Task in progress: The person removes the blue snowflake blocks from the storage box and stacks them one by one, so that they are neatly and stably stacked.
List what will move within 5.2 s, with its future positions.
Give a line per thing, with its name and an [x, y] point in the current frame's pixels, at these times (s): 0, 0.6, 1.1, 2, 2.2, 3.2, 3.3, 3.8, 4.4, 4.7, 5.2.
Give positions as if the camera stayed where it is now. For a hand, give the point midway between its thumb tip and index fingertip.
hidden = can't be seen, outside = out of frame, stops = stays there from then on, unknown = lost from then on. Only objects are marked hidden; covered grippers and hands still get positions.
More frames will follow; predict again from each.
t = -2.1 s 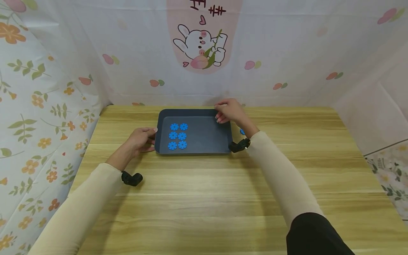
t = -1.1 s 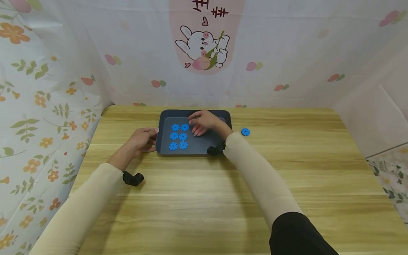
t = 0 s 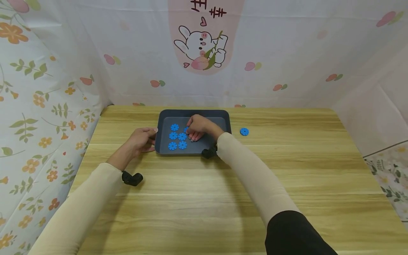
blue snowflake block: [186, 130] [189, 131] [194, 128] [213, 122] [216, 122] [239, 125] [241, 125] [245, 129] stops
right hand: [188, 130] [191, 133] [194, 128] [214, 120] [217, 121] [241, 122] [244, 123] [249, 127] stops

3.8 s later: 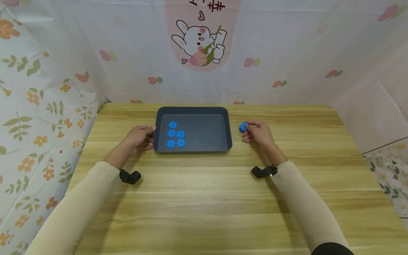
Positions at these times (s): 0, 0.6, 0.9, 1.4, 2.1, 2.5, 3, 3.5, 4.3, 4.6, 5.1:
right hand: [248, 124] [247, 124] [247, 125] [248, 125] [236, 114] [215, 114] [196, 119] [184, 128] [181, 133] [182, 134] [185, 132]

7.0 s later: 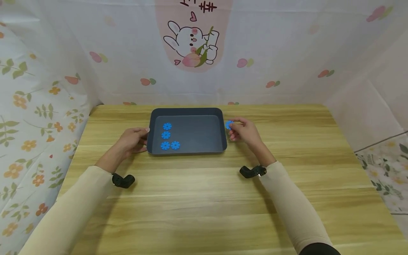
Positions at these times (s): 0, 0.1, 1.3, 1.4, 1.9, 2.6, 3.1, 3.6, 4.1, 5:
blue snowflake block: [229, 125] [232, 126] [238, 129] stops
right hand: [230, 122] [233, 123] [241, 126] [241, 125] [238, 127] [239, 126] [232, 113] [206, 116] [187, 127] [177, 142]

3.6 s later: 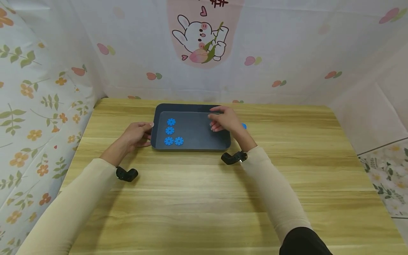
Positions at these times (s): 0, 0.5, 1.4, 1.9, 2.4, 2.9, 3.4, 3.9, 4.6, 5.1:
blue snowflake block: [179, 141] [179, 141] [179, 141] [179, 142] [184, 131] [200, 123] [217, 119] [236, 118] [243, 125] [242, 126]
right hand: [211, 113] [191, 123] [180, 138] [181, 141] [186, 134] [198, 122] [218, 116] [237, 115] [245, 122] [245, 123]

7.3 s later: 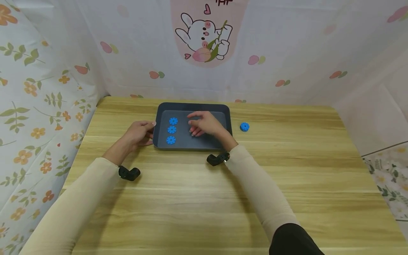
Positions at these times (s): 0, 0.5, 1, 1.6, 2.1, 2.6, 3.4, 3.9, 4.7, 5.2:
blue snowflake block: [171, 140] [171, 140] [171, 140] [171, 141] [171, 138] [181, 132] [211, 122] [227, 120] [245, 124] [246, 125]
right hand: [189, 120] [178, 127] [172, 135] [172, 140] [175, 139] [181, 132] [212, 120] [229, 118] [249, 120] [250, 122]

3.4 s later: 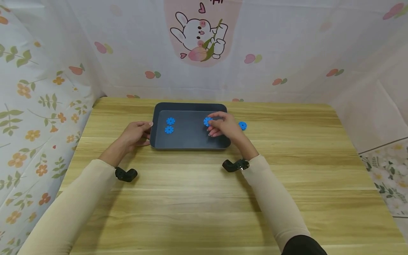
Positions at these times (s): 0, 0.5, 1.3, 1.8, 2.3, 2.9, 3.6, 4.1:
blue snowflake block: [208, 122] [224, 119] [242, 123] stops
right hand: [209, 119] [226, 117] [246, 119] [247, 121] [247, 122] [247, 122] [234, 103] [207, 106]

